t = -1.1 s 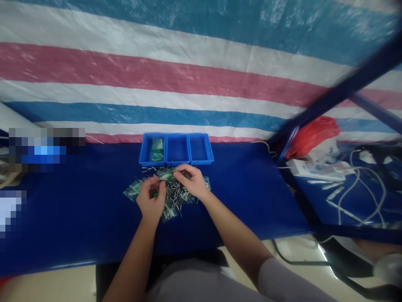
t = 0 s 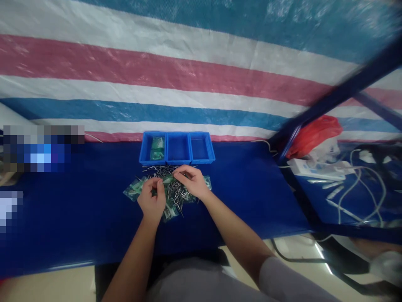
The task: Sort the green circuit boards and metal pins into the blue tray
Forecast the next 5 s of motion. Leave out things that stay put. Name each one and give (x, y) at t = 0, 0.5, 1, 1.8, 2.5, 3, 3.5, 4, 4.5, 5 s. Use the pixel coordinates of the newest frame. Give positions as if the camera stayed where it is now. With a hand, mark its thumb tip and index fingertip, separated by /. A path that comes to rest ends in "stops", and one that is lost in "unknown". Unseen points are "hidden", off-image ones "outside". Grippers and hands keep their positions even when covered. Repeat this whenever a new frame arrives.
green circuit board in clear bag: (167, 179) (169, 179) (169, 179) (166, 176) (163, 173) (163, 171) (164, 172) (167, 174) (168, 177) (168, 181)

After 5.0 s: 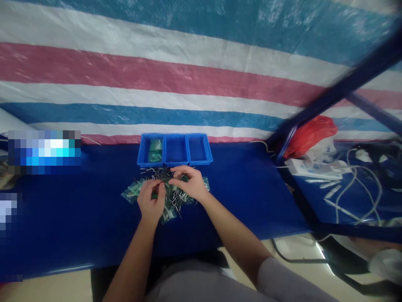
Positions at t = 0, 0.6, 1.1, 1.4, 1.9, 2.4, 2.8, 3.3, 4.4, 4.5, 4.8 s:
green circuit board in clear bag: (166, 182) (163, 180) (164, 178) (164, 174) (163, 171) (163, 174) (163, 176) (164, 179) (165, 177) (168, 179) (167, 182)
left hand: (163, 185)/(162, 183) (157, 185)/(155, 182) (157, 184)/(156, 180) (155, 186)/(156, 178) (157, 185)/(155, 180) (158, 184)/(153, 180) (158, 184)/(149, 176) (159, 184)/(157, 181) (160, 185)/(155, 181) (161, 186)/(154, 179) (163, 186)/(162, 182)
right hand: (169, 182)/(170, 172) (171, 177)/(171, 174) (173, 175)/(171, 174) (175, 173)/(172, 173) (173, 177)/(174, 175) (172, 179)/(173, 177) (172, 179)/(174, 173) (173, 178)/(172, 177) (173, 176)/(174, 172) (174, 177)/(176, 170) (172, 181)/(174, 172)

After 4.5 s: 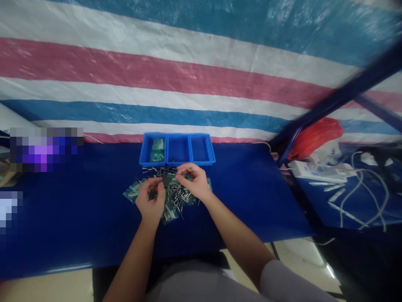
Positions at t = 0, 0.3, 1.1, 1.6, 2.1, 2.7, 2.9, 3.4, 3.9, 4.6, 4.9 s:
green circuit board in clear bag: (169, 180) (169, 183) (166, 176) (166, 180) (167, 178) (163, 174) (163, 173) (166, 176) (148, 156) (155, 153) (156, 154)
left hand: (162, 186)/(155, 179) (164, 186)/(163, 182) (161, 187)/(160, 181) (160, 187)/(162, 185) (162, 185)/(158, 181) (157, 188)/(157, 179) (159, 186)/(156, 180) (166, 186)/(164, 181) (142, 168)/(137, 160) (152, 158)/(155, 158) (154, 158)/(156, 159)
right hand: (176, 177)/(177, 170) (173, 181)/(176, 172) (171, 183)/(172, 177) (173, 180)/(179, 179) (174, 178)/(173, 176) (170, 185)/(171, 179) (170, 186)/(170, 180) (173, 181)/(172, 176) (176, 175)/(172, 171) stops

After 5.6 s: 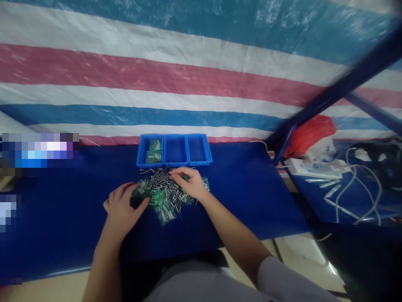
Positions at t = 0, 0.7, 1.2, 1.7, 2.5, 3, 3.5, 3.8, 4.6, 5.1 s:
green circuit board in clear bag: (141, 191) (159, 175) (164, 177) (164, 178) (162, 176) (162, 178) (162, 176) (164, 177) (162, 177) (163, 174)
left hand: (145, 196)/(138, 186) (151, 179)/(148, 175) (159, 182)/(158, 179) (158, 184)/(156, 179) (158, 183)/(153, 178) (156, 182)/(153, 180) (155, 184)/(154, 180) (157, 183)/(151, 178) (157, 182)/(155, 179) (154, 183)/(155, 180)

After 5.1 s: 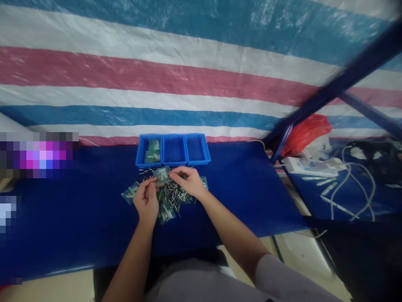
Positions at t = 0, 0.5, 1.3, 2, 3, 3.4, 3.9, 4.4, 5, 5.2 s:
green circuit board in clear bag: (162, 174) (161, 175) (163, 178) (165, 177) (161, 173) (163, 179) (164, 175) (165, 173) (149, 150) (151, 147)
left hand: (154, 183)/(155, 179) (158, 182)/(148, 174) (153, 184)/(155, 179) (158, 184)/(156, 179) (159, 184)/(157, 180) (159, 185)/(158, 187) (159, 183)/(154, 175) (159, 181)/(158, 175) (142, 156)/(140, 152) (145, 146)/(144, 143)
right hand: (171, 175)/(170, 175) (169, 176)/(169, 175) (170, 176)/(170, 176) (171, 176)/(173, 165) (169, 178)/(167, 176) (170, 180)/(174, 169) (173, 172)/(172, 171) (173, 173)/(171, 172) stops

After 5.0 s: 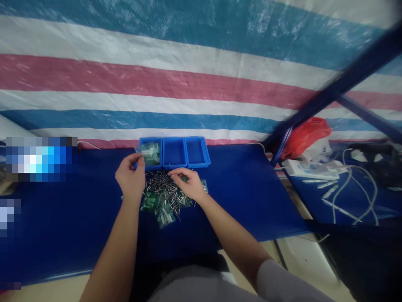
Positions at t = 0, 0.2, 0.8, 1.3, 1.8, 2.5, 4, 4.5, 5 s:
green circuit board in clear bag: hidden hidden hidden (134, 191) (135, 194) (162, 181) stops
left hand: (142, 159)/(140, 155) (146, 149)/(145, 146) (152, 148)/(152, 147) (132, 186)/(133, 183) (137, 199)/(135, 192) (157, 184)/(155, 181) (158, 187)/(153, 182) stops
right hand: (173, 175)/(169, 174) (172, 177)/(168, 176) (172, 177)/(169, 175) (172, 179)/(167, 178) (172, 179)/(168, 178) (169, 182)/(170, 180) stops

